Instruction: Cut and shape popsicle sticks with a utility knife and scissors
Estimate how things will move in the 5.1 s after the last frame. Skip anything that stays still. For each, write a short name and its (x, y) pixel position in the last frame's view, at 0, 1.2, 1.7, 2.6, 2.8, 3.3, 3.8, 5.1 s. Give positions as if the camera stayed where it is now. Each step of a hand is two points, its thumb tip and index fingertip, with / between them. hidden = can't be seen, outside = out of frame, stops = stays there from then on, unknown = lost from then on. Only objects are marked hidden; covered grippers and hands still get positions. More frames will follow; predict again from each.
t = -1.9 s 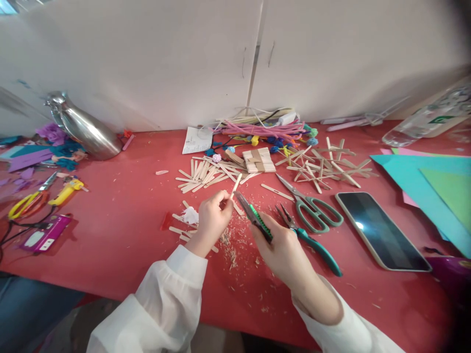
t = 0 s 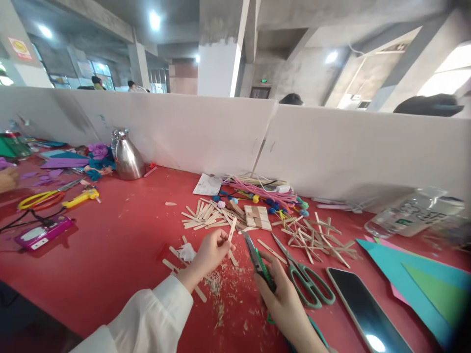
green utility knife: (261, 269) (253, 277) (254, 279) (257, 291) (258, 282) (256, 283) (255, 288) (253, 292)
wooden popsicle stick: (232, 231) (234, 236) (236, 237) (238, 240) (237, 238) (238, 238) (239, 242) (238, 245)
left hand: (230, 243)/(227, 243) (233, 248)/(231, 251) (233, 248)/(231, 253) (235, 251)/(233, 259) (234, 250)/(233, 254) (234, 250)/(233, 256) (234, 254)/(234, 263) (233, 255)/(234, 262)
right hand: (257, 270)/(255, 256) (248, 283)/(243, 254) (247, 284)/(244, 256) (264, 298)/(249, 259) (257, 288)/(247, 257) (250, 285)/(245, 257) (257, 293)/(248, 257) (263, 302)/(245, 260)

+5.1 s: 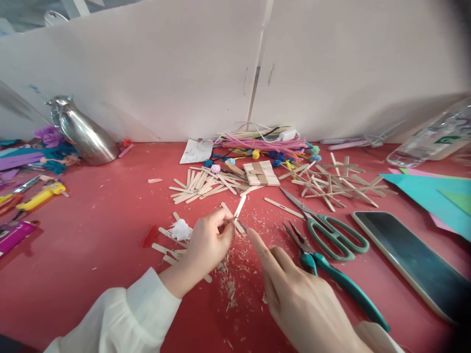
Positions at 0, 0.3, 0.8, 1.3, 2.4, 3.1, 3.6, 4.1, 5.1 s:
green utility knife: (266, 265) (277, 259) (292, 232) (293, 230) (288, 235) (276, 248) (267, 258) (264, 259) (261, 258)
wooden popsicle stick: (238, 210) (236, 207) (261, 235) (266, 242) (260, 253) (224, 221) (233, 226) stops
left hand: (234, 224)/(236, 232) (234, 220)/(233, 230) (252, 249)/(260, 247) (259, 253)/(259, 261) (258, 256)/(256, 270) (226, 207)/(231, 214) (236, 218)/(234, 231) (235, 220)/(234, 234) (234, 220)/(234, 236)
right hand: (281, 273)/(249, 227) (281, 258)/(260, 223) (272, 226)/(272, 230) (272, 228)/(276, 225) (266, 238)/(270, 238) (275, 253)/(263, 231) (279, 268)/(255, 237) (279, 272)/(254, 237) (280, 275)/(254, 240)

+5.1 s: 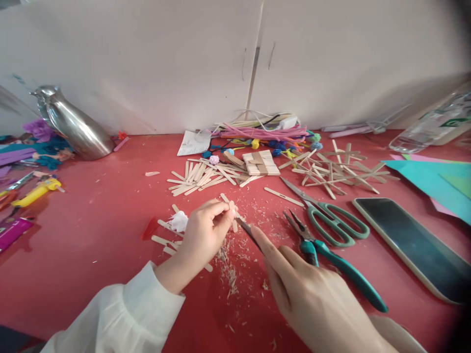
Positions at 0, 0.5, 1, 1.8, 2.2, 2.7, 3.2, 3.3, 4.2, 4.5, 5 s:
green utility knife: (261, 247) (265, 254) (262, 248) (282, 234) (272, 240) (277, 234) (274, 238) (274, 238) (271, 242) stops
wooden popsicle stick: (233, 217) (232, 216) (233, 216) (233, 219) (242, 226) (237, 211) (234, 197) (234, 197) (238, 199) stops
left hand: (233, 210)/(233, 226) (231, 209)/(231, 224) (232, 209)/(232, 225) (232, 207)/(229, 214) (241, 211)/(233, 216) (244, 220)/(242, 234) (234, 212)/(231, 223) (234, 212)/(232, 223) (231, 215)/(227, 227) stops
right hand: (280, 263)/(254, 230) (273, 259)/(251, 229) (277, 259)/(255, 228) (277, 240)/(267, 211) (253, 238)/(266, 247) (264, 233)/(268, 239) (275, 246)/(263, 223) (274, 245)/(262, 224) (263, 247)/(256, 235) (265, 248)/(257, 234) (264, 249)/(256, 241)

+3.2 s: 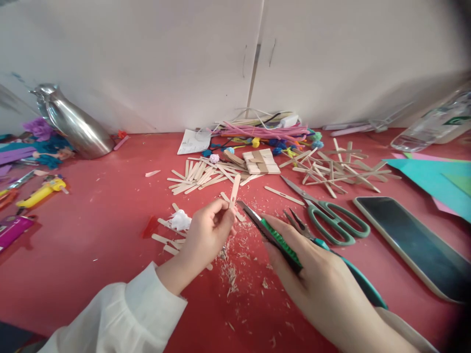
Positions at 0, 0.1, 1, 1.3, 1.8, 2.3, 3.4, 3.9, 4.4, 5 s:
green utility knife: (274, 236) (274, 237) (271, 240) (271, 240) (270, 241) (265, 240) (273, 244) (266, 239) (272, 238) (267, 245)
wooden popsicle stick: (234, 195) (234, 195) (238, 198) (237, 197) (239, 199) (243, 205) (243, 203) (242, 208) (236, 196) (240, 199)
left hand: (234, 211)/(231, 222) (234, 210)/(232, 222) (231, 214)/(227, 225) (229, 212)/(228, 223) (232, 213)/(228, 226) (231, 217)/(228, 229) (232, 214)/(227, 228) (231, 218)/(227, 231) (233, 211)/(236, 222) (236, 217)/(230, 233)
right hand: (275, 244)/(263, 222) (274, 244)/(262, 222) (263, 245)/(256, 234) (265, 247)/(257, 233) (264, 247)/(256, 240) (280, 252)/(265, 227) (266, 247)/(255, 237) (294, 263)/(260, 226) (263, 244)/(259, 247) (265, 249)/(252, 233)

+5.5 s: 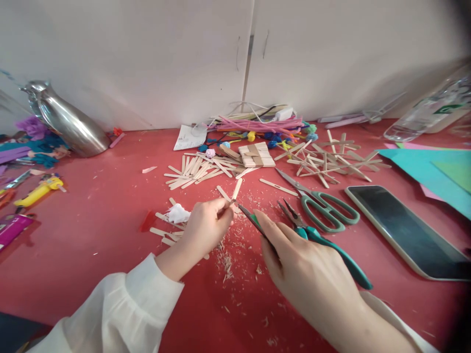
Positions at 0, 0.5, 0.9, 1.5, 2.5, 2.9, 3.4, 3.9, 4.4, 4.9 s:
green utility knife: (261, 228) (272, 218) (253, 223) (258, 214) (272, 219) (268, 216) (264, 227) (261, 227) stops
wooden popsicle stick: (235, 192) (233, 195) (233, 194) (230, 196) (231, 210) (224, 199) (224, 193) (224, 193) (226, 197) (224, 193)
left hand: (233, 209)/(235, 220) (228, 203)/(224, 221) (226, 202)/(229, 211) (226, 202)/(225, 212) (248, 217)/(248, 222) (233, 204)/(233, 214) (230, 207)/(232, 217) (227, 204)/(227, 217) (227, 205)/(215, 222) (227, 203)/(217, 221)
right hand: (273, 236)/(260, 214) (269, 225)/(259, 211) (268, 231)/(248, 211) (276, 225)/(254, 203) (255, 219)/(261, 225) (259, 221)/(256, 212) (261, 232)/(250, 222) (262, 233)/(251, 221) (255, 238)/(253, 246) (255, 238)/(245, 229)

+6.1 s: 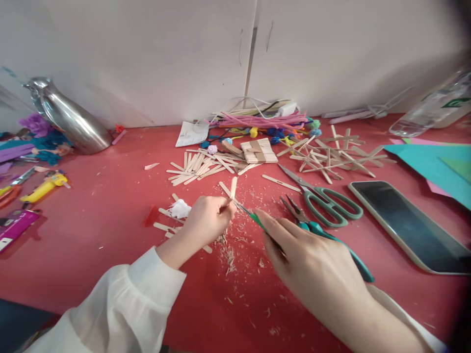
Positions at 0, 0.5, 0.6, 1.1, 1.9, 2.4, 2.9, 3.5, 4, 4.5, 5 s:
green utility knife: (261, 225) (267, 221) (267, 221) (268, 225) (270, 224) (269, 227) (270, 226) (271, 227) (267, 224) (268, 223) (269, 239)
wooden popsicle stick: (233, 191) (231, 189) (231, 189) (234, 189) (233, 188) (239, 191) (234, 187) (242, 190) (230, 184) (233, 186) (230, 190)
left hand: (230, 207)/(232, 221) (233, 204)/(233, 218) (234, 203)/(234, 218) (232, 199)/(224, 219) (233, 199)/(228, 217) (235, 201)/(225, 220) (232, 203)/(227, 219) (233, 200)/(224, 218) (235, 198)/(235, 213) (235, 198)/(233, 214) (229, 196)/(220, 216)
right hand: (273, 231)/(260, 214) (268, 228)/(258, 223) (270, 228)/(258, 222) (262, 234)/(264, 247) (270, 227)/(259, 214) (268, 233)/(258, 225) (270, 230)/(260, 220) (269, 234)/(268, 242) (261, 229)/(264, 244) (269, 231)/(261, 231) (258, 236)/(265, 259)

